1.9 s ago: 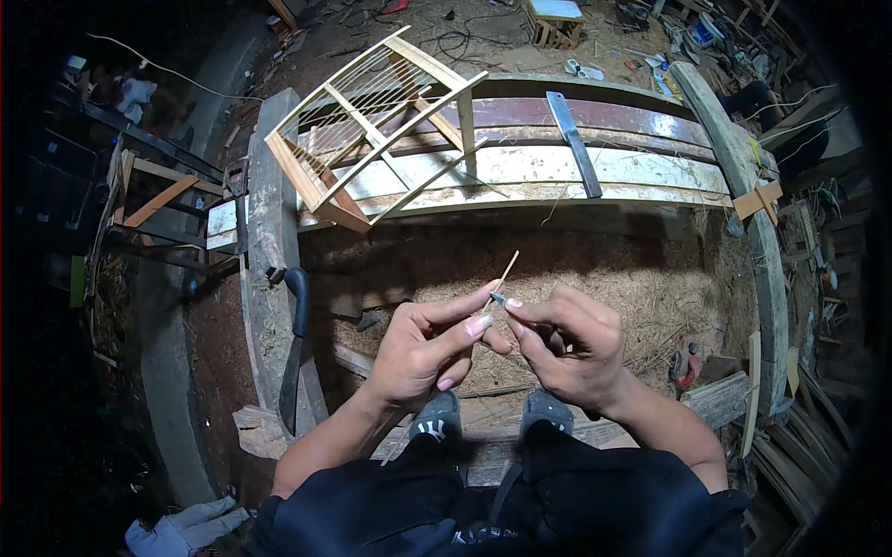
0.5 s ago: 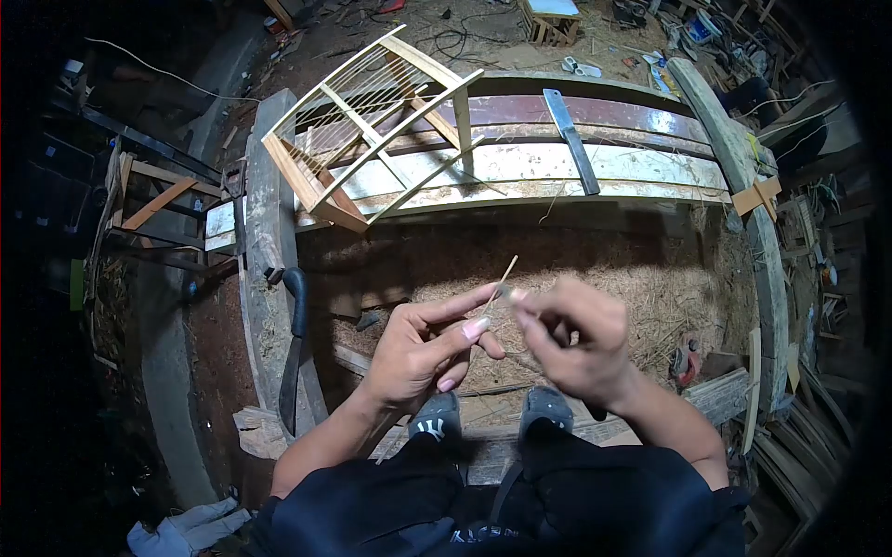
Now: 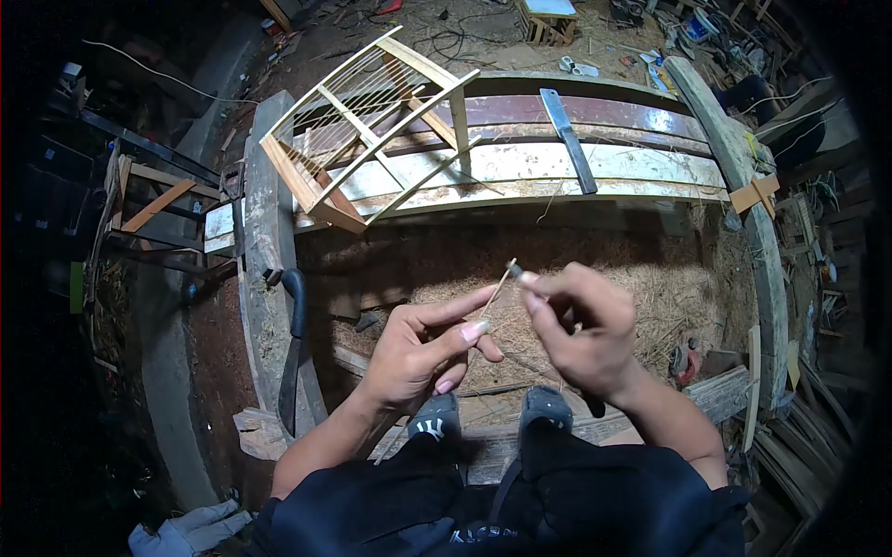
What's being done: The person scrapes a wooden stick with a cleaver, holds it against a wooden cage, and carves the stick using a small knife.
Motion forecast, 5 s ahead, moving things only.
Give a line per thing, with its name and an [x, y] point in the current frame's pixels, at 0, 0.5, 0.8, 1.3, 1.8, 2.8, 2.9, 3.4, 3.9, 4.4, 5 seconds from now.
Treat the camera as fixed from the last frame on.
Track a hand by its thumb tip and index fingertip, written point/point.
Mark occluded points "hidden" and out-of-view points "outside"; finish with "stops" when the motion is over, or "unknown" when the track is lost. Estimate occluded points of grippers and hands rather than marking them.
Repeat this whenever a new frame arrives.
thin wooden stick: [482, 316] [486, 321] [483, 316] [479, 314] [480, 310] [486, 310] [485, 308] [489, 308] [485, 281] [492, 295] [494, 299]
small carving knife with dark handle: [560, 322] [574, 298] [568, 315] [553, 330] [551, 333] [556, 324] [557, 318] [563, 311] [561, 304] [559, 315] [562, 317]
left hand: [473, 327]/[489, 288] [479, 329]/[492, 290] [478, 327]/[491, 293] [476, 322]/[490, 288] [473, 320]/[491, 290] [482, 321]/[493, 287] [484, 319]/[494, 286] [487, 320]/[500, 288] [484, 288]/[497, 252] [487, 300]/[507, 262] [492, 311]/[509, 276]
right hand: [527, 308]/[525, 291] [550, 268]/[550, 255] [543, 288]/[542, 272] [523, 312]/[517, 293] [520, 323]/[512, 301] [531, 310]/[526, 291] [534, 302]/[531, 280] [540, 292]/[538, 272] [531, 278]/[536, 254] [527, 294]/[528, 269] [524, 308]/[523, 291]

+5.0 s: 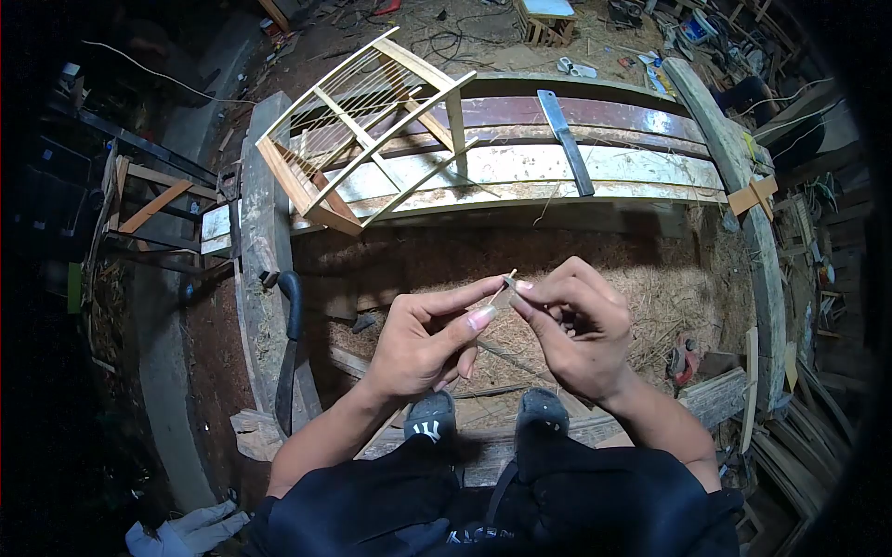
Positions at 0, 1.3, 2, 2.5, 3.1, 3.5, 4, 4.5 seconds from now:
small carving knife with dark handle: [556, 323] [548, 329] [551, 330] [550, 328] [580, 292] [554, 322] [553, 323] [565, 319]
right hand: [518, 314]/[517, 297] [510, 320]/[511, 304] [519, 313]/[521, 302] [521, 311]/[522, 297] [550, 264]/[552, 253] [520, 304]/[521, 292] [518, 300]/[521, 288] [530, 297]/[532, 284]

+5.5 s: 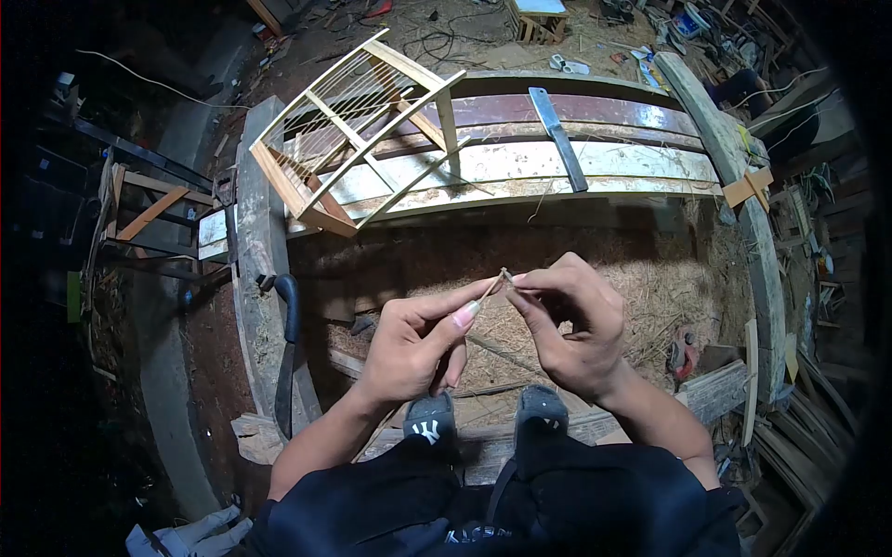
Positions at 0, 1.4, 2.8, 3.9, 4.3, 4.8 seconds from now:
small carving knife with dark handle: [553, 319] [541, 327] [543, 315] [559, 299] [541, 323] [544, 322]
right hand: [520, 295]/[524, 273] [503, 308]/[506, 298] [502, 295]/[507, 287] [528, 272]/[532, 263] [502, 304]/[503, 292] [509, 302]/[513, 292]

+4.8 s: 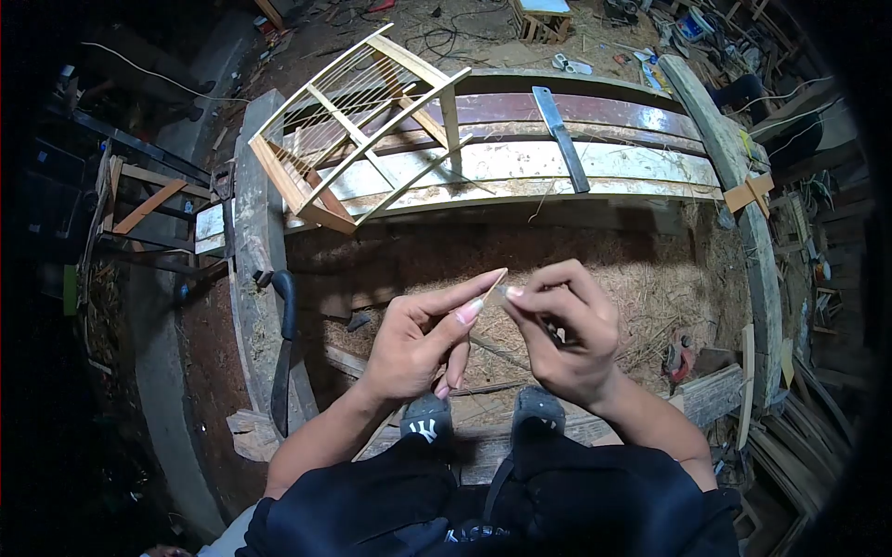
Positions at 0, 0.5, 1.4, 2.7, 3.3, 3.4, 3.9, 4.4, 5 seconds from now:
thin wooden stick: [481, 299] [485, 302] [478, 303] [474, 313] [470, 310] [469, 309] [470, 314] [472, 312] [472, 305]
small carving knife with dark handle: [549, 327] [562, 311] [547, 325] [550, 317] [536, 339] [537, 332] [543, 322] [548, 312] [570, 288]
left hand: [474, 308]/[499, 273] [473, 310]/[498, 284] [473, 308]/[491, 282] [468, 321]/[490, 286] [462, 319]/[482, 292] [460, 316]/[479, 291] [463, 318]/[483, 289] [463, 318]/[483, 283] [460, 311]/[483, 280]
right hand: [513, 306]/[518, 296] [522, 296]/[527, 284] [513, 300]/[512, 286] [514, 301]/[513, 287] [502, 318]/[498, 306] [505, 314]/[501, 301] [509, 308]/[504, 293] [515, 295]/[518, 284] [544, 253]/[547, 241]

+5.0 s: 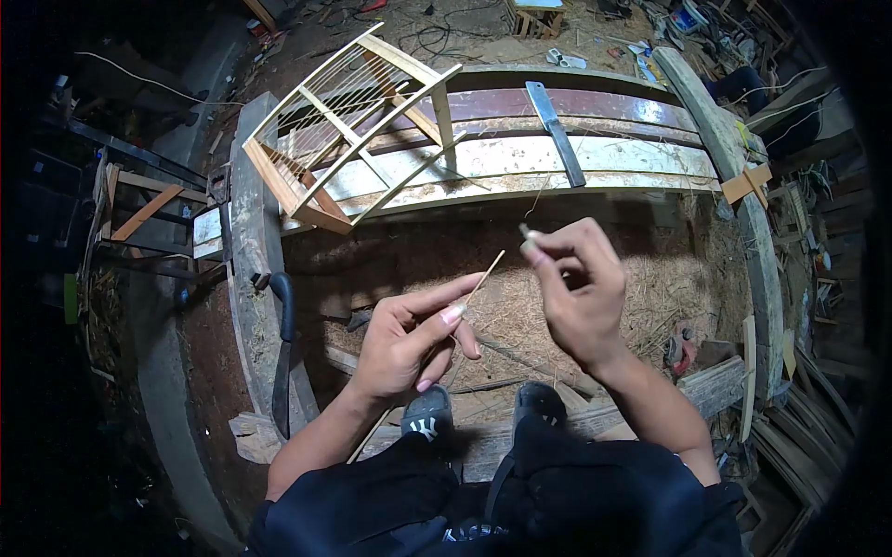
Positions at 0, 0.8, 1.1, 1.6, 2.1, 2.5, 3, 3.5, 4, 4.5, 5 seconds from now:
small carving knife with dark handle: [564, 283] [560, 292] [541, 321] [536, 329] [531, 332] [539, 311] [550, 297] [551, 295] [540, 313] [547, 307] [550, 301]
left hand: [454, 309]/[476, 277] [471, 319]/[487, 287] [467, 315]/[482, 281] [455, 315]/[476, 283] [459, 311]/[472, 281] [461, 307]/[476, 277] [464, 312]/[478, 282] [458, 308]/[475, 282] [462, 313]/[477, 283] stops
right hand: [538, 248]/[540, 236] [521, 266]/[517, 235] [503, 302]/[503, 290] [502, 308]/[498, 297] [497, 311]/[495, 300] [504, 292]/[502, 281] [519, 278]/[516, 268] [516, 280]/[515, 267] [508, 296]/[506, 285] [512, 292]/[515, 277] [519, 286]/[518, 272]

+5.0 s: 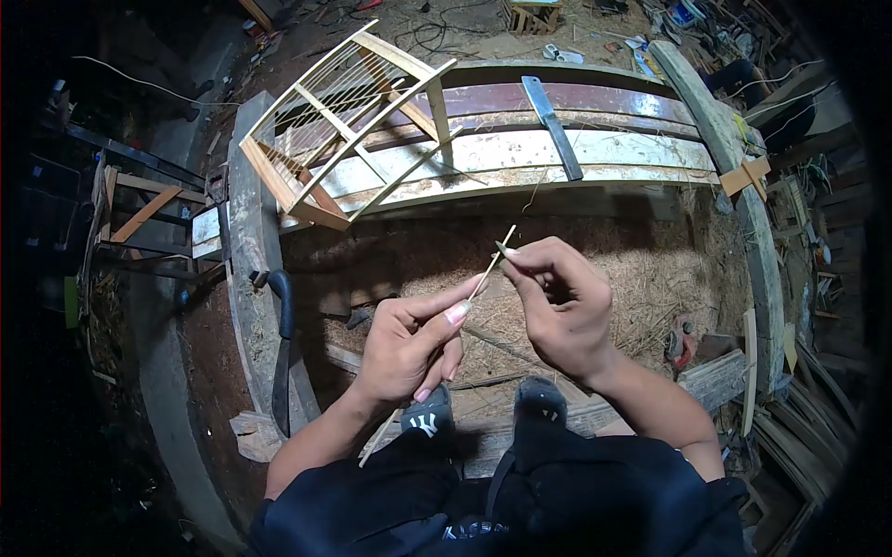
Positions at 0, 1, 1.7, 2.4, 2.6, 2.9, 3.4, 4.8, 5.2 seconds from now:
small carving knife with dark handle: [546, 291] [555, 280] [535, 315] [570, 300] [568, 300] [570, 302] [569, 294] [530, 319] [542, 297]
right hand: [515, 277]/[513, 262] [524, 264]/[522, 249] [501, 294]/[497, 284] [542, 231]/[525, 229] [534, 237]/[520, 239] [538, 233]/[527, 239] [538, 245]/[533, 200] [494, 300]/[499, 293] [510, 277]/[515, 270]

